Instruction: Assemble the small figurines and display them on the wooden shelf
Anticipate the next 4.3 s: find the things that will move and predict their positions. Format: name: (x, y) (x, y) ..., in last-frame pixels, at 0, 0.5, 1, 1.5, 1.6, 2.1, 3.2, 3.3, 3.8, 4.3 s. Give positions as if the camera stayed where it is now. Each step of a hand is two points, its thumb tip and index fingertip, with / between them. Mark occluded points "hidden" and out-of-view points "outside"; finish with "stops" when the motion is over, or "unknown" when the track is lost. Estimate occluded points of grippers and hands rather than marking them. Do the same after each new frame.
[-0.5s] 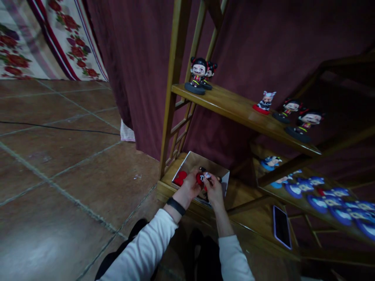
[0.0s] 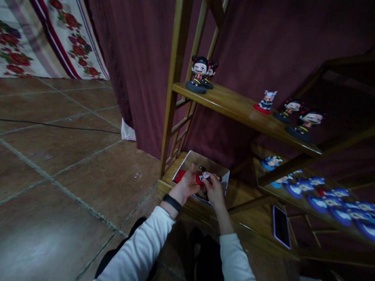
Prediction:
white-haired cat-ear figurine: (205, 176) (202, 180) (205, 176) (204, 177) (204, 177) (205, 177) (191, 236) (192, 238) (189, 240) (188, 237)
round red base: (199, 180) (198, 181) (201, 181) (203, 182) (204, 181) (206, 175) (190, 249) (190, 250) stops
left hand: (197, 165)/(207, 172) (195, 165)/(205, 172) (200, 176)/(204, 177) (202, 177)/(202, 176) (203, 177)/(203, 175) (206, 176)/(206, 174) (190, 238)/(191, 231) (190, 242)/(192, 235) (191, 245)/(192, 237) (194, 245)/(189, 234)
right hand: (205, 180)/(203, 173) (203, 182)/(200, 177) (206, 180)/(204, 173) (211, 178)/(208, 172) (212, 178)/(209, 172) (213, 178)/(210, 174) (200, 252)/(197, 238) (199, 256)/(197, 242) (193, 255)/(193, 241) (193, 252)/(193, 239)

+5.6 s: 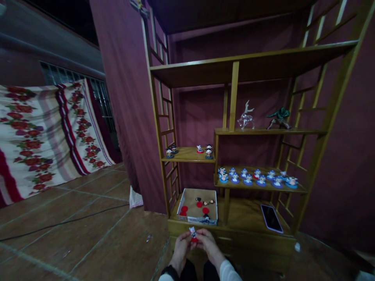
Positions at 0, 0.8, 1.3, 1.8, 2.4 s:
round red base: (194, 240) (193, 237) (195, 233) stops
right hand: (195, 234)/(196, 235) (195, 233)/(195, 232) (200, 229)/(197, 226) stops

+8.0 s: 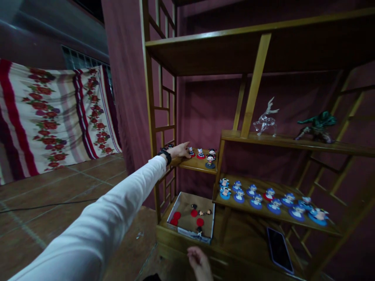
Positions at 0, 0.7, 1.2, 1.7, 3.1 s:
round red base: (177, 215) (177, 215) hidden hidden (186, 209)
small black-haired figurine: (202, 212) (202, 212) (202, 212) (201, 212) (193, 209)
left hand: (192, 158)/(191, 143) (170, 235)/(175, 232) (178, 219)/(181, 217) (180, 215)/(182, 215) (187, 214)/(187, 211)
right hand: (189, 254)/(187, 254) (199, 252)/(197, 248) (204, 217)/(201, 213) (201, 214)/(200, 210) (191, 211)/(193, 207)

